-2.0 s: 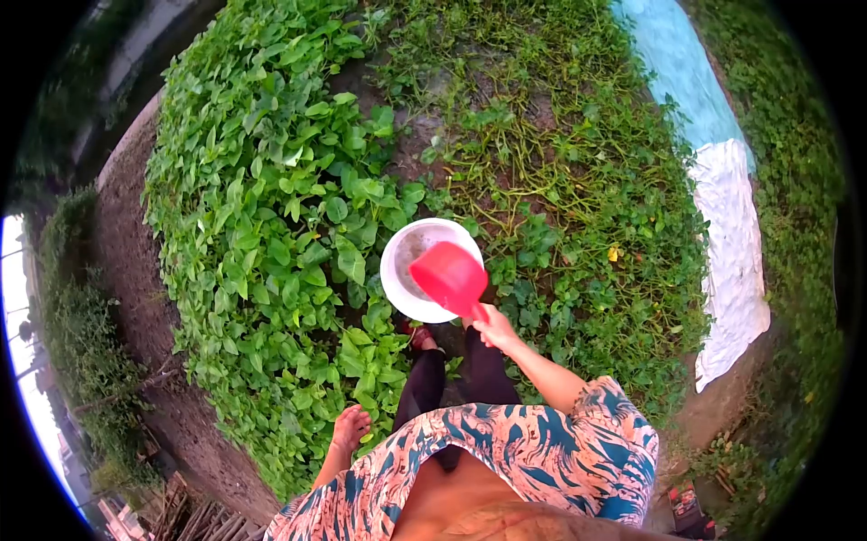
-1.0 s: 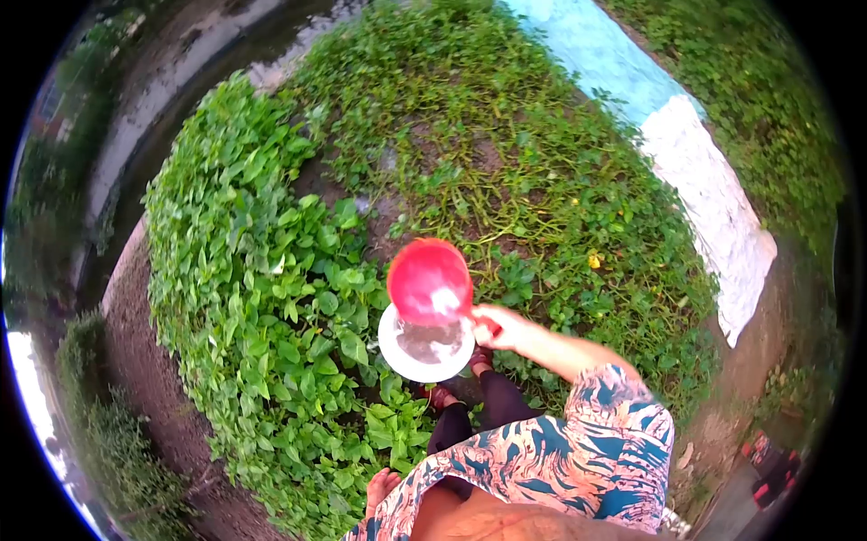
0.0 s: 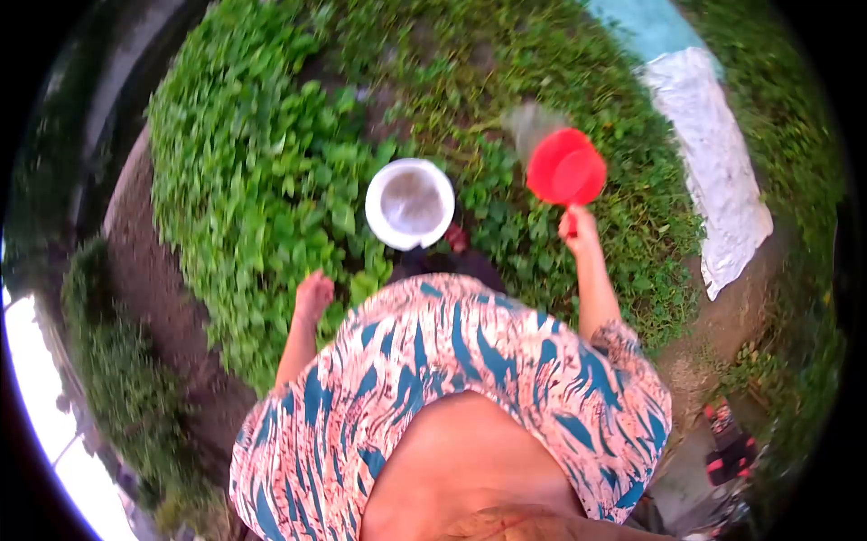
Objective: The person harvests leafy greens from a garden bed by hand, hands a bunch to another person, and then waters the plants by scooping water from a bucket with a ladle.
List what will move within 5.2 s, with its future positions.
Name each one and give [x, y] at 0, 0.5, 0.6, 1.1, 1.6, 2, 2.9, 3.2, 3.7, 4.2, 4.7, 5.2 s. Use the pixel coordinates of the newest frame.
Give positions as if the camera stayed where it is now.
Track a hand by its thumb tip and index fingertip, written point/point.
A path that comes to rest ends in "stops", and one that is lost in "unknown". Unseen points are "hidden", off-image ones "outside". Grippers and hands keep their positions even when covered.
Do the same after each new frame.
red plastic ladle: [566, 170] [438, 196] [415, 193] [418, 202] [461, 150] [502, 179] [410, 188] [407, 204] [378, 32] [455, 159] [417, 190] [425, 189]
left hand: [320, 275]/[324, 276] [340, 351]/[343, 351] [343, 351]/[346, 350] [349, 352]/[353, 349] [344, 319]/[349, 316] [353, 312]/[357, 311] [351, 334]/[355, 332] [349, 337]/[353, 335] [343, 323]/[348, 322] [348, 316]/[354, 315] [341, 322]/[346, 322] [343, 311]/[348, 312]
right hand: [572, 208]/[573, 214] [467, 228]/[467, 212] [443, 216]/[440, 198] [429, 222]/[433, 214] [491, 194]/[487, 185] [506, 205]/[507, 201] [426, 210]/[425, 197] [430, 219]/[431, 219] [417, 57]/[420, 58] [481, 186]/[483, 176] [424, 209]/[429, 199] [449, 214]/[446, 213]

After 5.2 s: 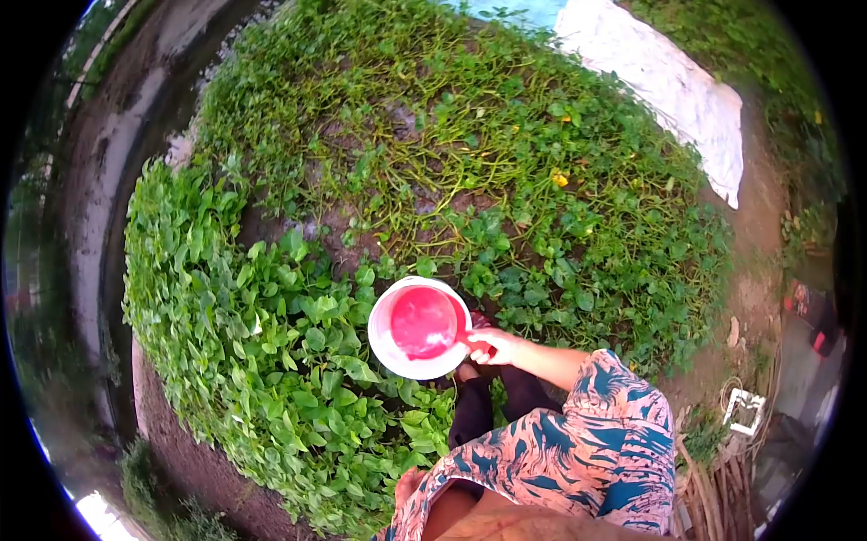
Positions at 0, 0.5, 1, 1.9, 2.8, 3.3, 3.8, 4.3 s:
red plastic ladle: [427, 323] [582, 294] [430, 318] [444, 247] [601, 123] [462, 319] [425, 310] [469, 334]
white plastic bucket: [419, 327] [419, 327] [419, 327] [419, 327] [419, 327] [419, 327] [419, 326] [460, 325]
left hand: [410, 473]/[415, 469] [405, 455]/[408, 450] [411, 466]/[415, 461] [406, 453]/[410, 448] [397, 418]/[401, 414] [391, 402]/[392, 405] [380, 330]/[376, 333] [432, 348]/[419, 343]
right hand: [468, 336]/[464, 337] [584, 317]/[584, 315] [457, 339]/[447, 321] [505, 280]/[486, 271] [616, 176]/[612, 168] [491, 363]/[491, 339] [444, 328]/[442, 312] [500, 356]/[493, 344]

